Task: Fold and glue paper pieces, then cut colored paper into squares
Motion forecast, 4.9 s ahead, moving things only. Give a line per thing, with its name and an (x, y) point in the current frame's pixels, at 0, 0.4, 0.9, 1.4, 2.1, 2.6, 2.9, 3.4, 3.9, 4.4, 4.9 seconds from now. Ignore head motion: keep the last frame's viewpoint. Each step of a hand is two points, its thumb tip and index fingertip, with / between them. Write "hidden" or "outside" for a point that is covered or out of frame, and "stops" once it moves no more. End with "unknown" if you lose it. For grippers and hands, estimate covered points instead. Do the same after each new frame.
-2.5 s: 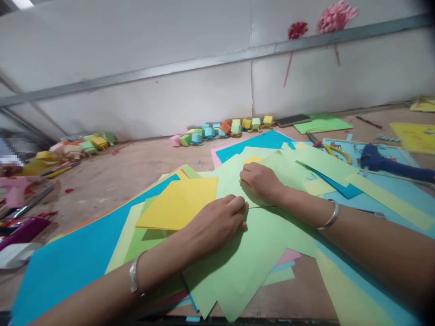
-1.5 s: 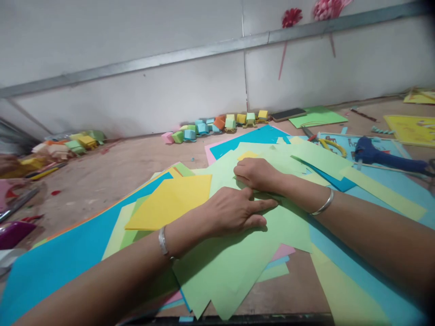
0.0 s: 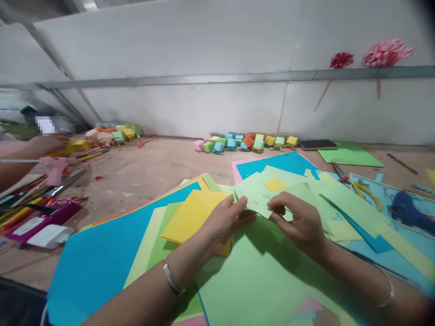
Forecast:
light green paper square: (257, 199) (260, 211) (255, 207) (250, 205) (263, 200) (267, 216) (253, 203) (256, 196) (258, 205) (257, 210) (261, 226)
left hand: (249, 193)/(253, 197) (252, 218)/(255, 199) (242, 211)/(246, 198) (245, 204)/(242, 199) (233, 195)/(239, 187) (248, 198)/(252, 206) (245, 201)/(240, 196) (237, 192)/(243, 195) (238, 204)/(241, 204) (238, 204)/(243, 208) (240, 214)/(246, 220)
right hand: (269, 209)/(269, 213) (275, 185)/(278, 194) (276, 184)/(278, 192) (263, 201)/(265, 195) (278, 201)/(277, 194) (279, 213)/(279, 199) (276, 205)/(266, 206) (272, 198)/(278, 212) (271, 196)/(276, 176) (273, 199)/(272, 191) (274, 212)/(277, 221)

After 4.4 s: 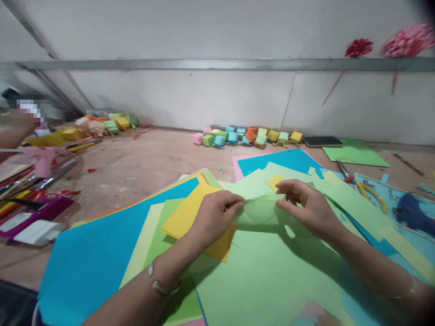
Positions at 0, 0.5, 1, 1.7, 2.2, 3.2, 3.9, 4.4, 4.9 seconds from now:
light green paper square: (260, 211) (264, 227) (267, 236) (267, 235) (268, 234) (278, 232) (269, 235) (269, 234) (270, 230)
left hand: (240, 203)/(245, 208) (242, 214)/(248, 220) (245, 224)/(251, 229) (245, 220)/(247, 226) (244, 222)/(256, 226) (285, 247)/(276, 260) (284, 288)/(286, 248) (280, 276)/(281, 252) (291, 270)/(296, 253)
right hand: (278, 199)/(276, 190) (277, 213)/(280, 223) (284, 221)/(287, 230) (285, 218)/(290, 228) (283, 218)/(286, 223) stops

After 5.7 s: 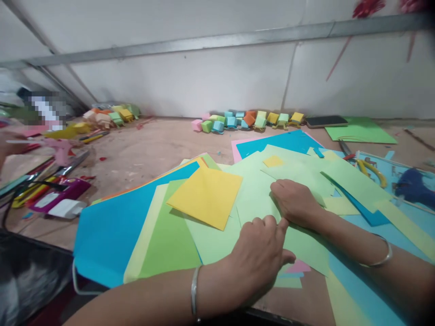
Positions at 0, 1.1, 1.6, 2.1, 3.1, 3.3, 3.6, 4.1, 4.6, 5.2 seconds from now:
light green paper square: (260, 207) (260, 195) (262, 181) (263, 190) (258, 186) (237, 183) (236, 177) (228, 175) stops
light green paper square: (294, 171) (294, 171) (294, 171) (294, 171) (294, 171) (294, 171) (291, 171) (266, 189) (265, 189) (260, 187)
yellow paper squares: (207, 197) (207, 197) (207, 197) (207, 197) (207, 197) (207, 197) (200, 190) (195, 186) stops
left hand: (296, 258)/(283, 220) (247, 204)/(233, 177) (238, 183)/(245, 184) (257, 189)/(250, 177) (245, 188)/(244, 182) (226, 179)/(227, 175) (233, 174)/(228, 158) (253, 189)/(249, 188) (249, 189)/(249, 178) (236, 186)/(235, 180)
right hand: (279, 195)/(277, 200) (285, 186)/(281, 193) (291, 189)/(281, 193) (266, 218)/(259, 220) (296, 164)/(292, 170) (306, 160)/(312, 151) (302, 165)/(305, 167) (287, 173)/(287, 175) (279, 185)/(279, 181) (285, 194)/(269, 182)

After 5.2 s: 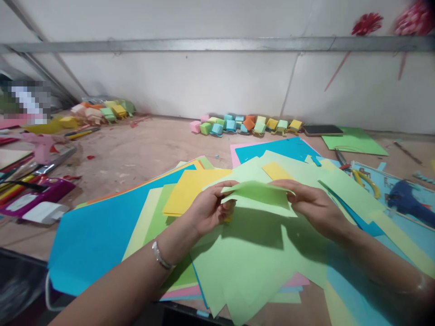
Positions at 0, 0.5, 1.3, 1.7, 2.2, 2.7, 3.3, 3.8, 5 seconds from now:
light green paper square: (260, 195) (262, 192) (262, 210) (262, 214) (264, 219) (266, 220) (268, 210) (269, 218) (271, 218)
left hand: (235, 193)/(234, 187) (243, 187)/(244, 181) (239, 204)/(242, 202) (240, 203)/(244, 208) (240, 213)/(245, 213) (241, 209)/(247, 210) (248, 219)/(242, 228) (243, 222)/(247, 230) (244, 207)/(248, 216)
right hand: (286, 203)/(269, 191) (287, 188)/(300, 206) (281, 196)/(282, 201) (281, 196)/(283, 206) (281, 202)/(282, 209) (282, 200)/(283, 208) (291, 212)/(292, 223) (291, 219)/(297, 229) (288, 204)/(285, 208)

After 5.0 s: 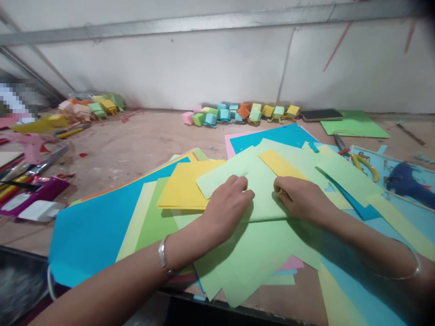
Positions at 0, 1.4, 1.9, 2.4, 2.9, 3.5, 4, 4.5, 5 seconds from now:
left hand: (239, 196)/(244, 205) (259, 212)/(253, 208) (249, 222)/(271, 197) (250, 223)/(272, 195) (250, 224)/(272, 197) (250, 222)/(273, 197) (250, 223)/(272, 196) (257, 223)/(264, 185) (222, 212)/(238, 191)
right hand: (284, 192)/(281, 196) (283, 193)/(285, 198) (286, 192)/(285, 198) (306, 237)/(290, 222) (289, 226)/(271, 207) (276, 244)/(260, 225) (323, 235)/(315, 243) (279, 230)/(274, 233) (294, 257)/(271, 237)

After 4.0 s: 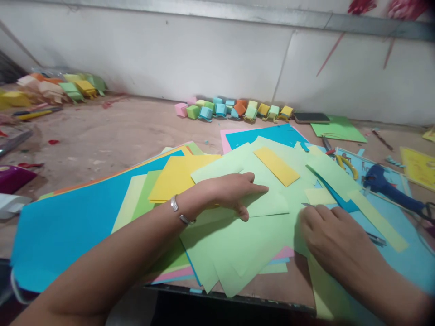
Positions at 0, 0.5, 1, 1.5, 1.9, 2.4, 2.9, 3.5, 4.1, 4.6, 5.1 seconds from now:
light green paper square: (262, 201) (263, 199) (263, 204) (263, 204) (252, 195) (257, 220) (253, 191) (261, 178) (259, 198) (258, 203) (261, 203)
left hand: (245, 217)/(266, 191) (252, 217)/(259, 181) (219, 206)/(235, 185) (230, 192)/(240, 175) (237, 166)/(239, 168) (252, 204)/(252, 201) (243, 185)/(246, 179) (245, 177)/(245, 174) (240, 189)/(248, 190) (238, 191)/(239, 198) (241, 192)/(244, 200)
right hand: (312, 226)/(304, 234) (273, 222)/(267, 225) (288, 246)/(267, 228) unknown

